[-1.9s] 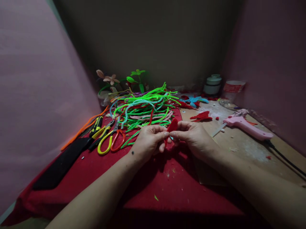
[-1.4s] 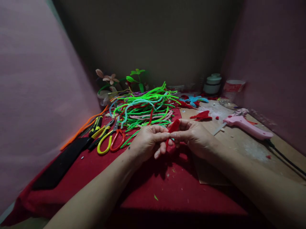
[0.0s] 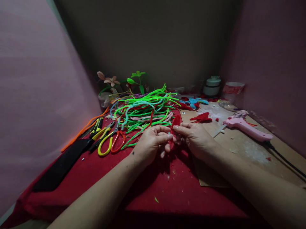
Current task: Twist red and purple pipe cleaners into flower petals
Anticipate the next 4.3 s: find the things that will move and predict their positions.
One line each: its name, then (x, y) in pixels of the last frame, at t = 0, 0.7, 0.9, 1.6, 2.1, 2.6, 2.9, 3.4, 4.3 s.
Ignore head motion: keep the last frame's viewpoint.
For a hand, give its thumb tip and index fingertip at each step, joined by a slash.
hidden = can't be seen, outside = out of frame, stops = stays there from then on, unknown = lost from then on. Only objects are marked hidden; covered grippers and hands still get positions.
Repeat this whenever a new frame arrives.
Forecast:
red pipe cleaner petal: (175, 125) (177, 124) (171, 129) (168, 129) (165, 132) (164, 134) (165, 133) (169, 134) (169, 134)
left hand: (175, 135)/(172, 132) (172, 134)/(170, 133) (173, 131)/(169, 131) (172, 130)/(173, 131) (170, 135)/(169, 139) (170, 137)/(169, 140) (172, 135)/(169, 140) (169, 129)/(168, 131) (170, 128)/(169, 126)
right hand: (172, 127)/(175, 133) (172, 129)/(173, 134) (168, 135)/(170, 140) (168, 141)/(171, 148) (167, 145)/(170, 151) (166, 147)/(168, 152) (167, 144)/(171, 151) (167, 142)/(173, 148) (167, 142)/(174, 147)

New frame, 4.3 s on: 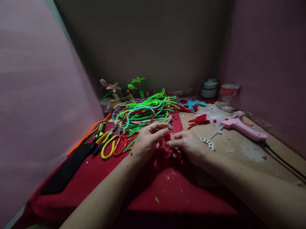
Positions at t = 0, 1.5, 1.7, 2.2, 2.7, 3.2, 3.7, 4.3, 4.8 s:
red pipe cleaner petal: (167, 136) (168, 129) (171, 125) (171, 127) (173, 126) (191, 111) (204, 111) (201, 114) (201, 114)
left hand: (168, 130)/(168, 128) (163, 127)/(164, 132) (169, 134)/(169, 136) (173, 140)/(169, 145) (172, 133)/(169, 134) (183, 117)/(183, 119) (193, 113)/(193, 115) (145, 118)/(144, 121) (150, 127)/(149, 130)
right hand: (166, 144)/(173, 149) (168, 137)/(170, 139) (171, 134)/(173, 133) (170, 135)/(175, 140) (171, 135)/(174, 139) (168, 142)/(163, 141) (165, 150)/(158, 150) (165, 153)/(158, 156) (164, 152)/(158, 156)

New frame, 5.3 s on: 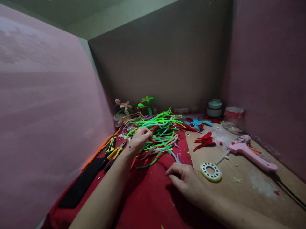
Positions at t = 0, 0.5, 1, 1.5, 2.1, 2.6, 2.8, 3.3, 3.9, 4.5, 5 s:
long red pipe cleaner: (154, 129) (149, 135) (150, 138) (167, 163) (171, 154) (175, 159) (178, 155) (178, 154) (177, 155) (175, 156) (178, 154)
left hand: (154, 134)/(153, 137) (148, 133)/(149, 135) (149, 142)/(150, 143) (166, 175)/(166, 174) (169, 155)/(168, 155) (176, 158)/(176, 162) (179, 163)/(176, 163) (175, 159)/(176, 166) (178, 173)/(179, 179) unknown
right hand: (172, 175)/(166, 178) (172, 175)/(166, 177) (170, 173)/(167, 174) (167, 161)/(165, 162) (169, 161)/(174, 163) (177, 154)/(174, 153) (179, 150)/(179, 154) (179, 153)/(178, 151) (180, 153)/(182, 152) (178, 155)/(178, 153) (179, 155)/(179, 152)

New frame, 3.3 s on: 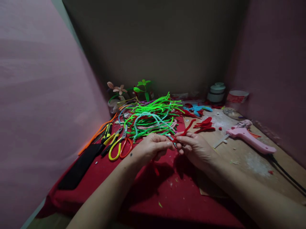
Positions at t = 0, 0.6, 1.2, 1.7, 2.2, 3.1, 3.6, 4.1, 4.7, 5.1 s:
long red pipe cleaner: (176, 139) (175, 140) (172, 141) (176, 138) (183, 137) (182, 138) (178, 139) (175, 142) (180, 139) (177, 137)
yellow and orange handled scissors: (122, 143) (122, 143) hidden hidden (154, 161) (156, 161) (154, 159) (117, 150) (117, 146) (117, 146)
left hand: (173, 144)/(174, 151) (175, 157)/(176, 163) unknown
right hand: (177, 138)/(176, 136) (178, 138)/(180, 137) (176, 139)/(175, 138) (177, 139)/(177, 137) (179, 139)/(177, 137) (178, 142)/(177, 141) (177, 140)/(177, 140) (177, 141)/(175, 139) (183, 131)/(180, 132) (188, 125)/(185, 126)

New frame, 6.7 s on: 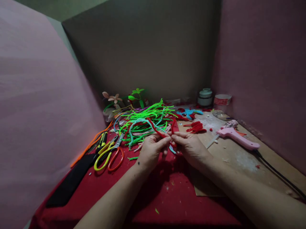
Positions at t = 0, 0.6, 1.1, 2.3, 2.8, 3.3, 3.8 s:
long red pipe cleaner: (165, 135) (163, 136) (163, 135) (161, 136) (160, 137) (161, 141) (163, 141)
left hand: (171, 138)/(171, 141) (167, 139)/(169, 139) (168, 142)/(170, 140) (168, 142)/(169, 140) (168, 142)/(167, 144) (165, 139)/(162, 146) (166, 139)/(164, 143)
right hand: (172, 136)/(168, 136) (169, 138)/(167, 139) (166, 147)/(166, 153) (168, 145)/(169, 146) (166, 148)/(165, 150) (165, 149)/(166, 153) (167, 151)/(167, 149)

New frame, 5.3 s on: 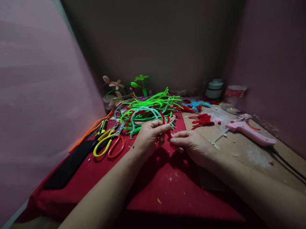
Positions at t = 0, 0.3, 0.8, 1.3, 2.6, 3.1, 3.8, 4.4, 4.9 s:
long red pipe cleaner: (169, 132) (171, 133) (179, 125) (180, 123) (177, 128) (175, 127) (170, 131) (173, 132) (174, 135)
left hand: (171, 125)/(167, 130) (175, 128)/(170, 134) (182, 141)/(179, 144) (184, 141)/(181, 145) (176, 129)/(176, 125) (176, 135)/(180, 136) (175, 138)/(171, 142) (176, 133)/(177, 132) (175, 134)/(171, 137)
right hand: (170, 141)/(173, 144) (171, 142)/(173, 142) (177, 130)/(180, 132) (178, 130)/(180, 132) (177, 133)/(179, 135) (178, 141)/(180, 143) (179, 136)/(177, 141) (177, 136)/(180, 138) (174, 139)/(175, 142)

